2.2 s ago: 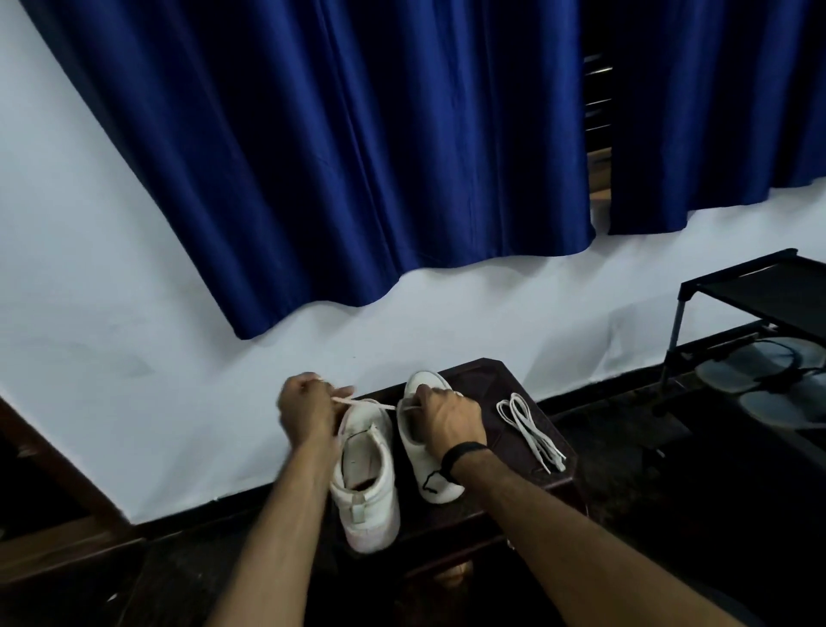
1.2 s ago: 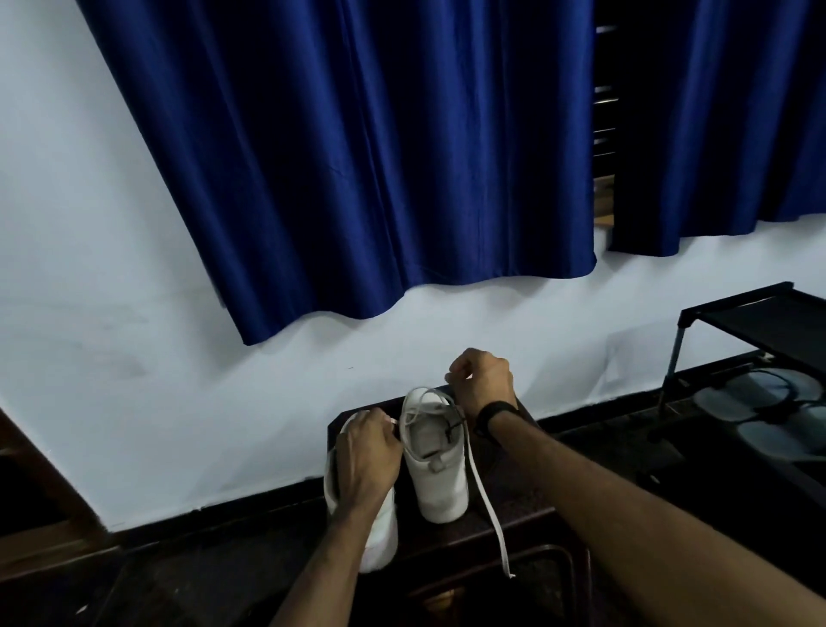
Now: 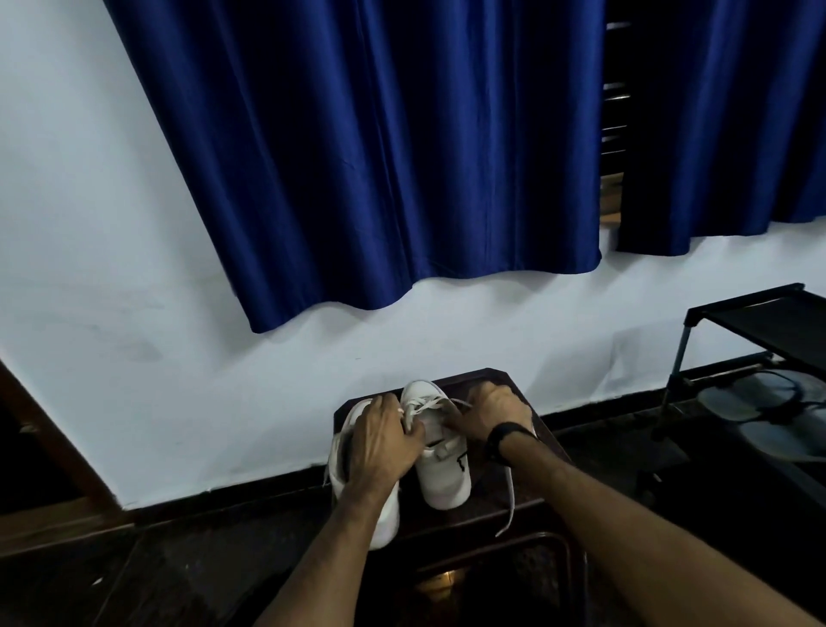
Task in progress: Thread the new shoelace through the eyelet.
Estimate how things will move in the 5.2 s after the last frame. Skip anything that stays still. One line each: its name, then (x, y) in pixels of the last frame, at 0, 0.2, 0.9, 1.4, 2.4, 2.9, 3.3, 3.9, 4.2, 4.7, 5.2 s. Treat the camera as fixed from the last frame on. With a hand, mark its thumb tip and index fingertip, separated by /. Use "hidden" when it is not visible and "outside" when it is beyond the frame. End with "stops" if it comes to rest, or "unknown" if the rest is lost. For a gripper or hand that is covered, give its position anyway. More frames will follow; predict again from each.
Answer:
white shoelace: (454, 402) (455, 381) (424, 393) (424, 386) (434, 300) (413, 302) (417, 324) (422, 349) (423, 352) (413, 369) (415, 373)
left hand: (413, 420)/(396, 418) (410, 426)/(395, 425) (396, 353)/(382, 375) (388, 262)/(373, 273) (424, 228)/(426, 222) (390, 225)/(396, 224) (341, 271)/(341, 269) (399, 308)/(414, 299) (415, 328)/(446, 341) (423, 348)/(418, 349) (425, 341)/(410, 346)
right hand: (439, 402)/(472, 404) (438, 383)/(450, 388) (436, 308)/(432, 342) (449, 274)/(458, 278) (416, 206)/(431, 207) (387, 226)/(390, 228) (411, 304)/(398, 323) (409, 314)/(407, 310) (432, 313)/(411, 311) (429, 367)/(438, 384) (406, 362)/(415, 379)

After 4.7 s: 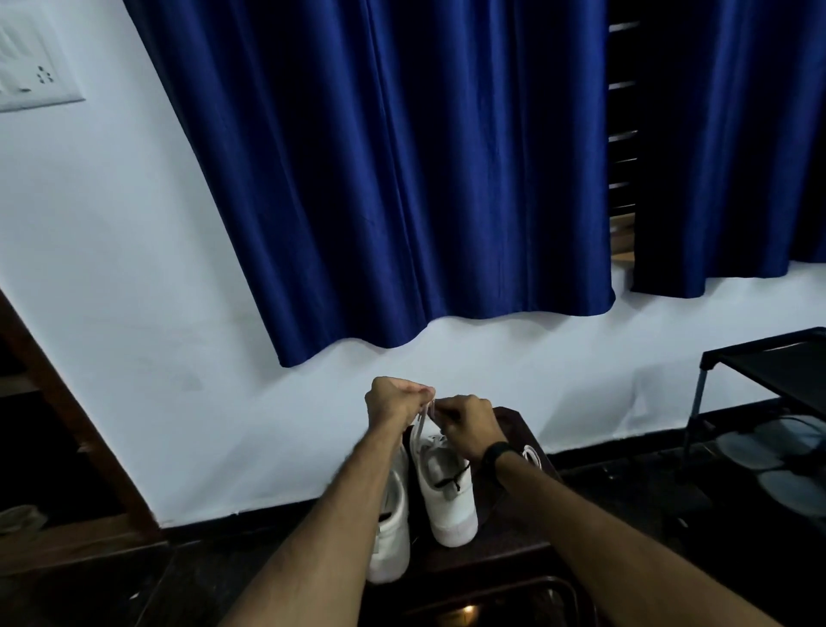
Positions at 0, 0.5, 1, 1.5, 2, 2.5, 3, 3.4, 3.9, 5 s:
white sneaker: (444, 487) (444, 487) (454, 489) (461, 485) (458, 487) (458, 486) (453, 471) (460, 471) (468, 479) (468, 479)
white sneaker: (391, 515) (391, 515) (391, 515) (391, 515) (391, 515) (391, 515) (391, 515) (383, 515) (407, 507) (406, 498)
white shoelace: (422, 416) (424, 421) (442, 411) (450, 433) (442, 443) (444, 446) (456, 444) stops
white shoelace: (532, 456) (532, 456) (532, 456) (532, 456) (532, 456) (532, 456) (532, 456) (532, 456) (532, 494) (352, 350)
left hand: (433, 394)/(428, 395) (434, 390)/(421, 393) (457, 482)/(441, 451) (454, 447)/(446, 446) (440, 461)/(448, 459) (444, 465)/(446, 462) (454, 454)/(449, 469) (366, 506)/(343, 510) (394, 474)/(399, 509) (363, 344)/(373, 344)
right hand: (438, 413)/(446, 429) (416, 408)/(425, 424) (435, 390)/(454, 414) (443, 427)/(467, 443) (448, 448)/(454, 442) (448, 460)/(462, 444) (463, 491)/(457, 451) (470, 486)/(478, 465) (513, 506)/(535, 479) (415, 334)/(416, 339)

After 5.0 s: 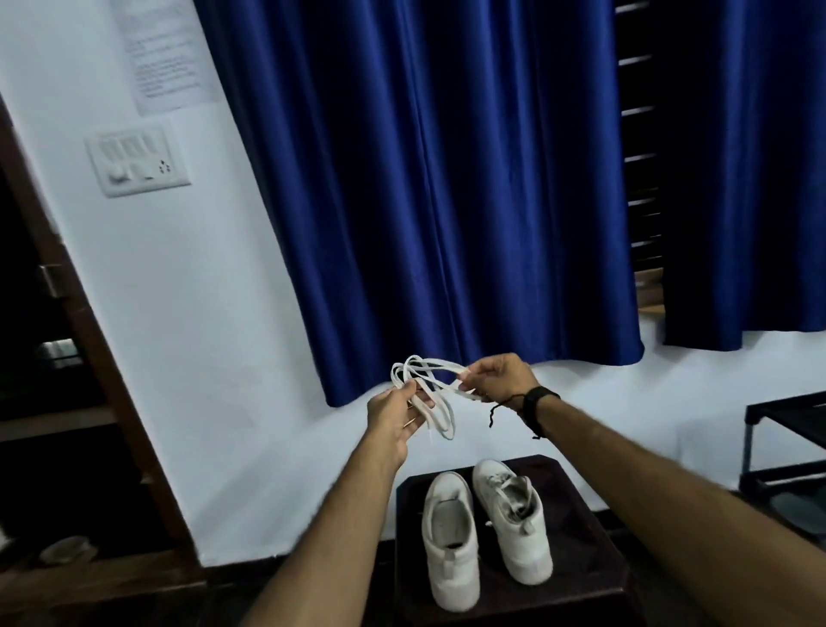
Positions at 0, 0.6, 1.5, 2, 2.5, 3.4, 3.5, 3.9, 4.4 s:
white shoelace: (429, 388) (427, 397) (422, 353) (428, 404) (396, 410) (440, 417) (438, 417) (434, 436) (453, 441)
left hand: (416, 387)/(425, 387) (377, 381)/(384, 384) (308, 340)/(320, 358) (449, 390)/(438, 371) (312, 395)/(335, 406) (448, 468)/(450, 481) (437, 464)/(443, 479) (432, 451)/(428, 467) (430, 507)/(434, 517)
right hand: (461, 379)/(461, 383) (455, 361)/(453, 364) (486, 352)/(491, 371) (432, 370)/(431, 386) (500, 405)/(501, 418) (431, 450)/(434, 423) (430, 449)/(436, 426) (434, 464)/(423, 457) (450, 473)/(446, 474)

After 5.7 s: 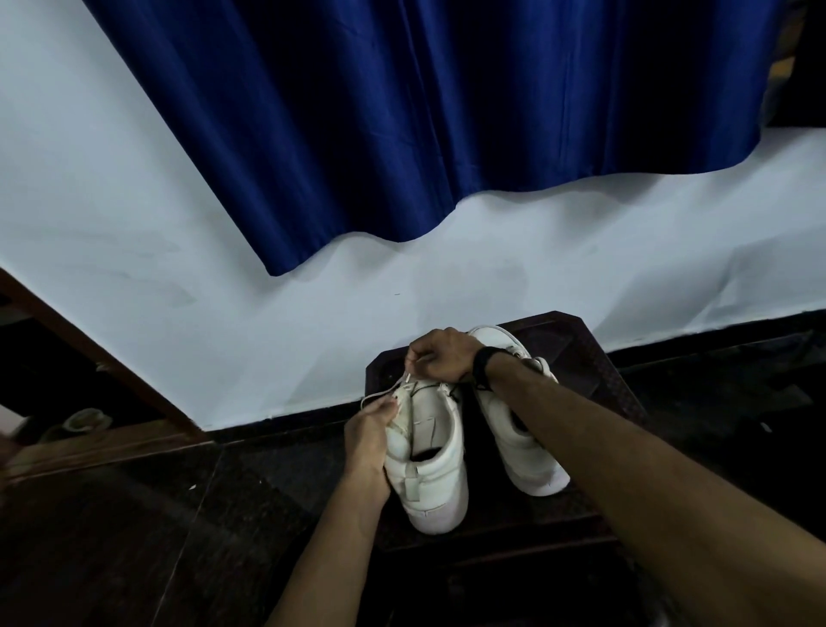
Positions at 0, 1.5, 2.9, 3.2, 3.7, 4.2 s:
white sneaker: (427, 450) (434, 457) (427, 453) (414, 472) (417, 467) (422, 457)
white shoelace: (392, 388) (400, 384) (398, 391) (354, 421) (404, 382) (389, 370)
left hand: (403, 403)/(404, 397) (401, 396)/(408, 385) (394, 400)/(375, 392) (343, 365)/(330, 351) (404, 392)/(409, 388) (372, 379)/(379, 378)
right hand: (415, 370)/(409, 375) (411, 368)/(414, 359) (404, 384)/(410, 392) (399, 400)/(402, 418) (418, 384)/(421, 381) (417, 380)/(445, 380)

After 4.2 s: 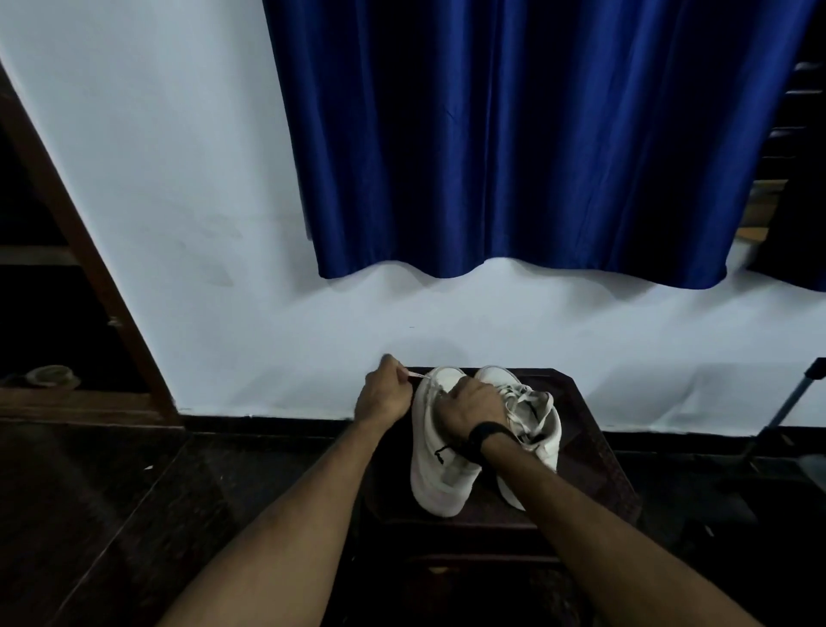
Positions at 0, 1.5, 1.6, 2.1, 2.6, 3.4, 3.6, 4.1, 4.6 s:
white shoelace: (416, 375) (390, 366) (387, 382) (445, 390) (415, 405) (371, 367) (374, 332) (387, 396) (413, 412)
left hand: (400, 379)/(405, 380) (411, 333)/(393, 345) (417, 354)/(398, 361) (442, 385)/(419, 389) (418, 400)/(393, 395) (360, 294)/(372, 265) (285, 301)/(299, 292) (424, 299)/(416, 333) (416, 336)/(426, 321)
right hand: (442, 384)/(460, 394) (417, 399)/(421, 414) (417, 399)/(425, 416) (457, 382)/(455, 405) (444, 395)/(445, 413) (400, 331)/(390, 363) (465, 321)/(465, 354) (466, 314)/(468, 340) (487, 349)/(479, 357)

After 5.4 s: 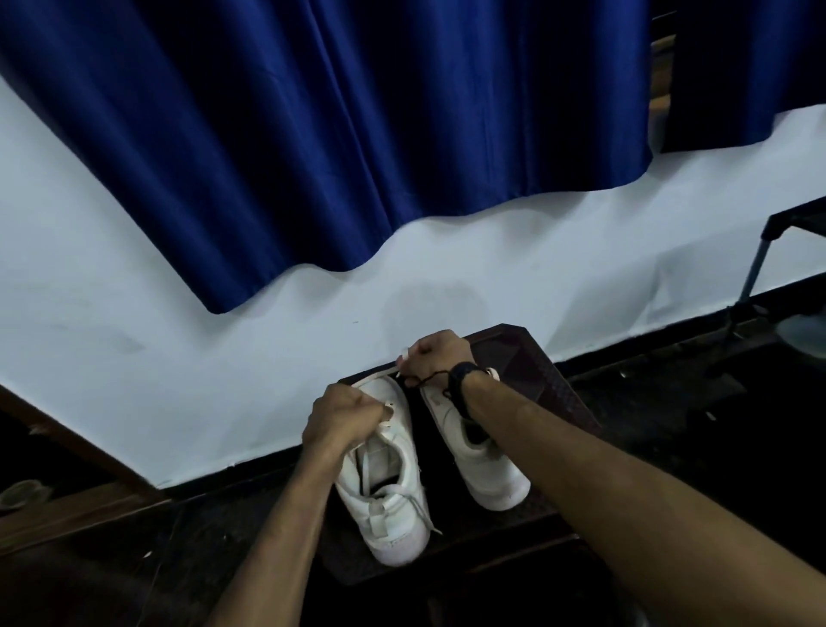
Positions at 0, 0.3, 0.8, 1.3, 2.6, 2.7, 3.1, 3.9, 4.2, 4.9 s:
white sneaker: (382, 472) (383, 471) (384, 471) (386, 472) (385, 467) (384, 469) (374, 485) (374, 489) (370, 500) (381, 501)
white shoelace: (385, 372) (382, 369) (380, 372) (381, 374) (338, 374) (319, 362) (337, 403) (318, 352) (298, 322) (418, 455)
left hand: (394, 411)/(384, 417) (387, 418)/(390, 412) (390, 418)/(390, 409) (389, 413)/(390, 407) (252, 324)/(256, 300) (194, 266)/(192, 246) (291, 391)/(292, 398) (346, 402)/(330, 429) (379, 436)/(343, 429) (372, 428)/(373, 426)
right hand: (399, 371)/(403, 367) (405, 377)/(406, 380) (406, 390)/(408, 388) (407, 389)/(404, 385) (381, 422)/(404, 392) (379, 425)/(388, 380) (372, 362)/(370, 399) (280, 243)/(266, 288) (242, 161)/(229, 223) (432, 403)/(445, 410)

